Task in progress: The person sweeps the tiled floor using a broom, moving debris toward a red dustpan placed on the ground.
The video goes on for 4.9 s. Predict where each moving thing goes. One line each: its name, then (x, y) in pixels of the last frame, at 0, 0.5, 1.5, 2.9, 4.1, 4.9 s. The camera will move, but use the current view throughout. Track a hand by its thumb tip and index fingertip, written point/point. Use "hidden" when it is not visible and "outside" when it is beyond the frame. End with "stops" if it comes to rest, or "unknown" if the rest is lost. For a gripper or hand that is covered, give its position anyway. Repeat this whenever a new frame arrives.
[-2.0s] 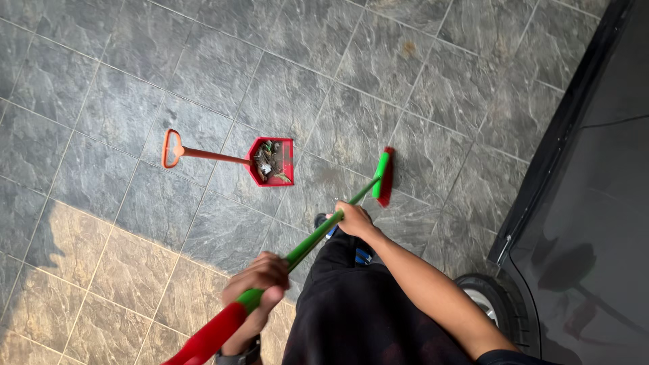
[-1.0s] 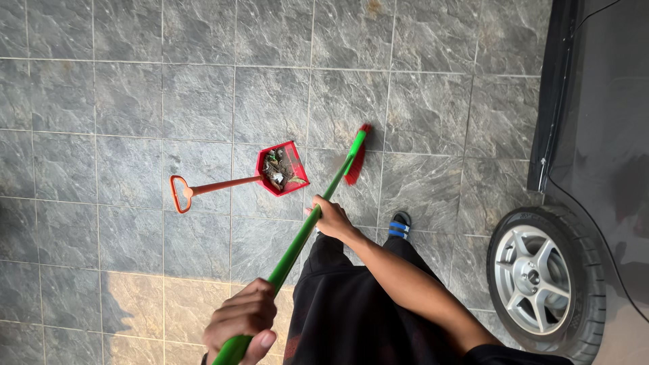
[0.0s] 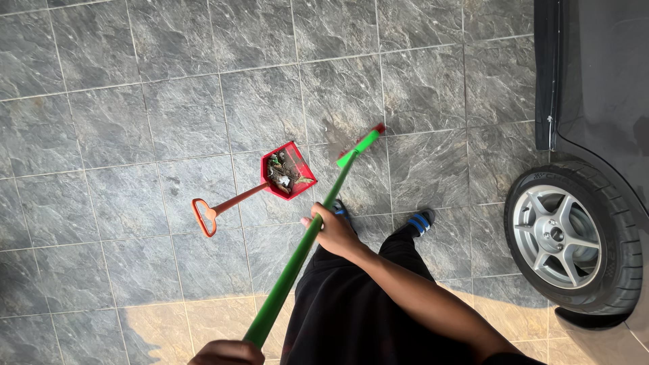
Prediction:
green and red broom: (315, 225) (302, 220) (289, 217) (408, 196) (393, 162) (456, 130)
left hand: outside (270, 326)/(250, 335) (251, 343)/(234, 350) (436, 239)/(412, 254) (475, 240)/(432, 232) (531, 157)/(500, 170)
right hand: (302, 219)/(317, 222) (294, 211)/(305, 216) (286, 201)/(296, 205) (391, 178)/(398, 169) (360, 159)/(368, 162) (420, 133)/(426, 132)

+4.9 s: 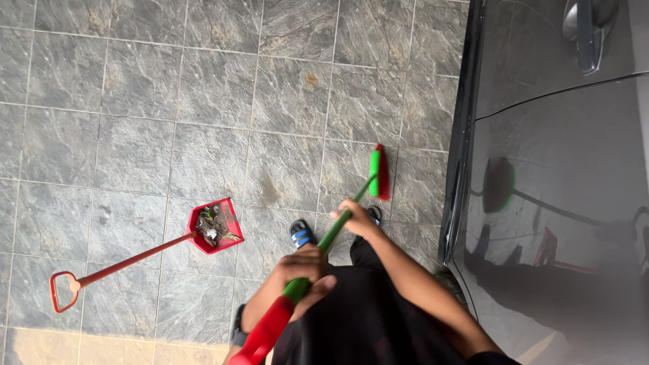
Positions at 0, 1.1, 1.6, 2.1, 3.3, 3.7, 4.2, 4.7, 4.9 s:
green and red broom: (337, 227) (334, 224) (353, 219) (326, 220) (354, 216) (321, 216) (383, 213) (343, 199) (365, 197)
left hand: (335, 283)/(309, 290) (344, 270)/(322, 287) (351, 302)/(330, 289) (333, 273)/(308, 291) (337, 271)/(324, 278) (360, 292)/(334, 296) (369, 253)/(356, 258) (386, 292)/(356, 297) (380, 293)/(355, 297)
right hand: (331, 215)/(340, 214) (323, 218)/(334, 217) (347, 216)/(359, 213) (316, 215)/(329, 211) (354, 215)/(356, 208) (307, 213)/(320, 210) (384, 209)/(389, 206) (328, 194)/(338, 194) (353, 194)/(362, 192)

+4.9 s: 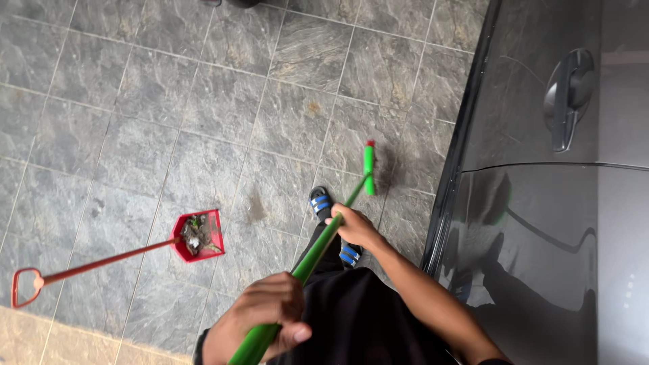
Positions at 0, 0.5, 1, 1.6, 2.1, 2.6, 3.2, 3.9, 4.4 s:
green and red broom: (331, 229) (341, 226) (358, 212) (333, 203) (395, 187) (358, 194) (383, 181) (363, 177) (352, 208)
left hand: (309, 333)/(285, 333) (337, 270)/(321, 277) (337, 269)/(320, 272) (358, 284)/(323, 281) (393, 205)/(384, 213) (373, 238)/(348, 251) (400, 214)/(384, 227) (364, 204)/(360, 217) (354, 276)/(331, 289)
right hand: (327, 223)/(336, 222) (336, 219)/(346, 221) (355, 209)/(360, 208) (317, 203)/(328, 203) (392, 183)/(398, 184) (345, 195)/(358, 193) (373, 177)/(377, 173) (357, 173)/(362, 160) (349, 214)/(358, 206)

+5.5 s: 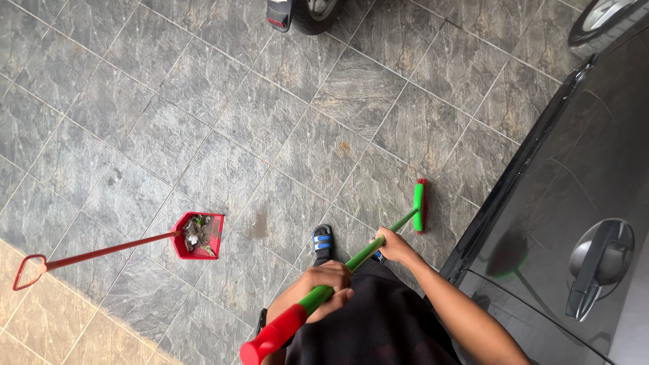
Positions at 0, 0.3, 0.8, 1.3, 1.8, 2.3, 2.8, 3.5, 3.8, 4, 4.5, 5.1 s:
green and red broom: (368, 250) (328, 244) (367, 256) (347, 243) (380, 246) (376, 219) (391, 186) (428, 164) (409, 143) (421, 136) (476, 145) (499, 133)
left hand: (349, 294)/(329, 298) (324, 298)/(303, 304) (348, 302)/(323, 307) (352, 292)/(325, 293) (373, 290)/(350, 291) (381, 284)/(352, 278) (395, 207)/(374, 206) (426, 172)/(411, 173) (436, 156)/(414, 152) (457, 161)/(432, 155) (508, 148)/(490, 150) (554, 153)/(533, 153)
right hand: (368, 241)/(376, 241) (323, 235)/(333, 236) (366, 249)/(376, 249) (340, 230)/(349, 234) (373, 237)/(380, 238) (361, 211)/(370, 215) (384, 183)/(390, 184) (417, 168)/(426, 160) (387, 145)/(396, 147) (391, 147)/(400, 151) (451, 153)/(460, 154) (460, 144)/(470, 147)

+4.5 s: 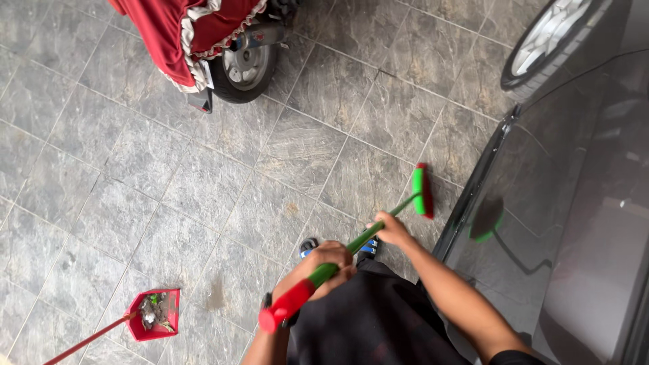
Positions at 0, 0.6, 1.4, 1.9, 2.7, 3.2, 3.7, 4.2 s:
green and red broom: (367, 234) (376, 230) (339, 234) (319, 251) (344, 259) (333, 266) (294, 279) (333, 266)
left hand: (354, 272)/(338, 276) (380, 292)/(356, 296) (339, 315)/(320, 329) (327, 302)/(310, 320) (346, 324)/(323, 330) (307, 354)/outside outside (321, 326)/(302, 336)
right hand: (365, 225)/(376, 225) (365, 223)/(376, 223) (333, 227)/(339, 222) (313, 242)/(325, 239) (334, 246)/(345, 245) (338, 255)/(343, 247) (294, 270)/(303, 263) (332, 250)/(340, 251)

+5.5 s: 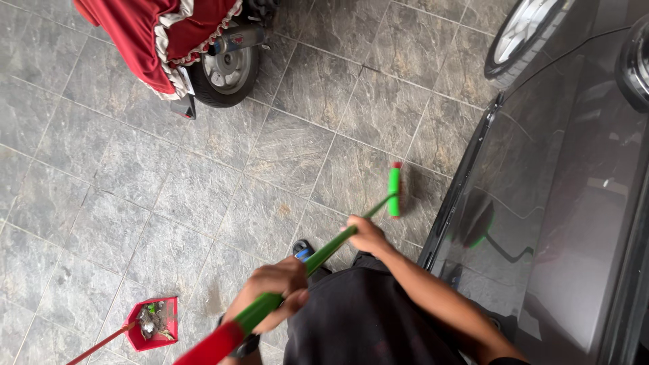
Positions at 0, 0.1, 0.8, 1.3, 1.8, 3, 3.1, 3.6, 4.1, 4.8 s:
green and red broom: (341, 238) (360, 232) (365, 230) (323, 232) (348, 238) (312, 207) (320, 201) (285, 220) (306, 237) (384, 201)
left hand: (307, 296)/(282, 304) (326, 267)/(306, 278) (343, 272)/(321, 282) (331, 296)/(308, 307) (335, 275)/(315, 288) (301, 270)/(280, 284) (303, 253)/(286, 268) (273, 282)/(245, 293) (275, 277)/(256, 286) (358, 222)/(352, 229)
right hand: (341, 231)/(351, 235) (366, 224)/(372, 226) (367, 225)/(375, 224) (311, 228)/(325, 225) (340, 236)/(349, 235) (313, 207)/(323, 203) (323, 198)/(332, 194) (287, 220)/(300, 216) (313, 234)/(324, 230) (393, 200)/(396, 197)

